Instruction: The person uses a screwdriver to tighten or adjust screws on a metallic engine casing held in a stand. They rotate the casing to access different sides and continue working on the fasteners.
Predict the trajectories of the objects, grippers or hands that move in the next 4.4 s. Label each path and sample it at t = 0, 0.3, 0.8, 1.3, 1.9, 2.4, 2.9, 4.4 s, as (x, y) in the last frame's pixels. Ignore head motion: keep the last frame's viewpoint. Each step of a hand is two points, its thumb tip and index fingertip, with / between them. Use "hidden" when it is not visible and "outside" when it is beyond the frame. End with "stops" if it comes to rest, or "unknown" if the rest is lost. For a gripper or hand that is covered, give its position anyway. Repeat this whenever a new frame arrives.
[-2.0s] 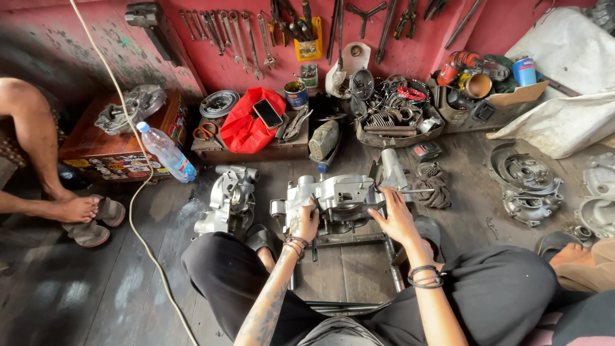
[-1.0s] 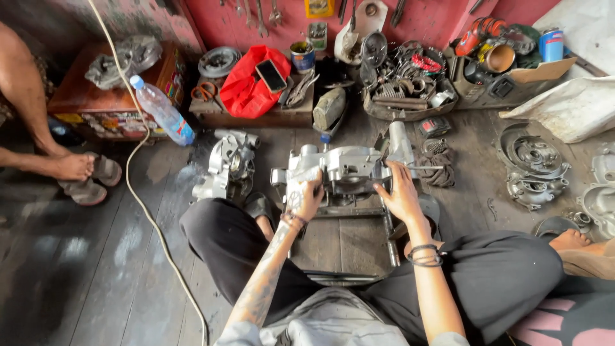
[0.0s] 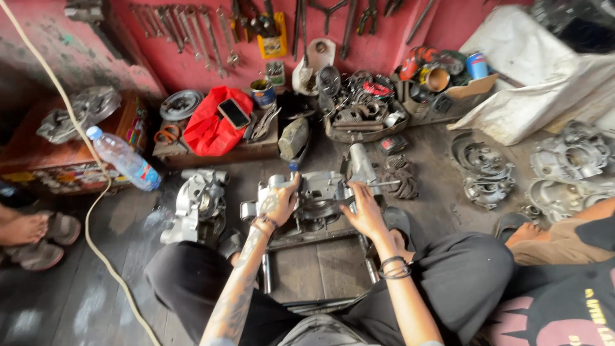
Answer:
left hand: (293, 195)/(299, 173) (291, 193)/(303, 183) (300, 193)/(306, 181) (289, 195)/(296, 181) (291, 194)/(296, 181) (284, 196)/(289, 183) stops

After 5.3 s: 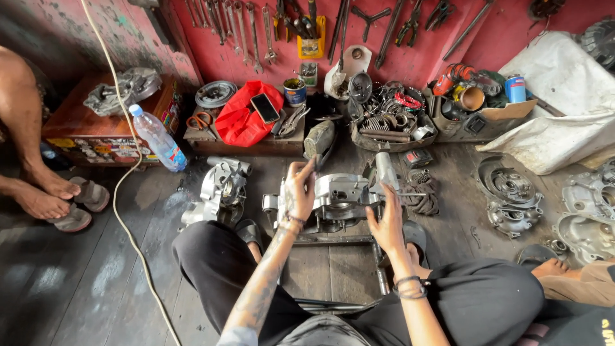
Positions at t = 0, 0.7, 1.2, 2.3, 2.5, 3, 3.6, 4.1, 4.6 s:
dark screwdriver: hidden (372, 242) (356, 223) (369, 224) (369, 225) (371, 223) (355, 236) (347, 239) (354, 238)
left hand: (313, 176)/(318, 158) (335, 210)/(335, 193) (325, 191)/(323, 173) (317, 191)/(321, 171) stops
right hand: (367, 208)/(378, 183) (371, 247)/(372, 235) (353, 227)/(356, 214) (362, 227)/(364, 216) (364, 229)/(366, 216) (372, 221)/(372, 212) (364, 223)/(374, 217) (359, 228)/(370, 220) (363, 221)/(371, 216)

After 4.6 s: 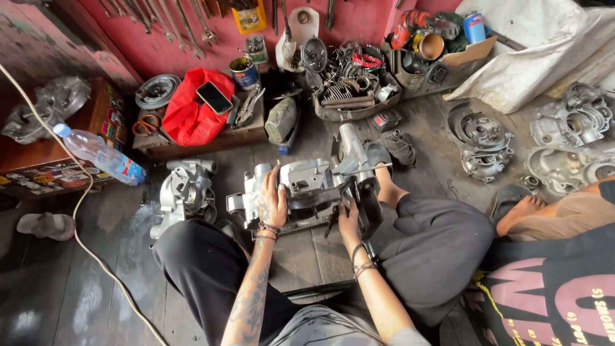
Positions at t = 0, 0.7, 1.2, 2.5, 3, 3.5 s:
dark screwdriver: (332, 220) (341, 215) (328, 236) (347, 223) (306, 240) (299, 236)
left hand: (280, 187)/(280, 164) (280, 189)/(281, 166) (278, 188)/(279, 166) (277, 191)/(278, 168) (253, 239)/(260, 233) (288, 238)/(281, 221)
right hand: (338, 202)/(346, 194) (347, 201)/(346, 195) (334, 210)/(339, 204) (340, 208)/(341, 211) (309, 247)/(307, 237) (295, 243)/(296, 226)

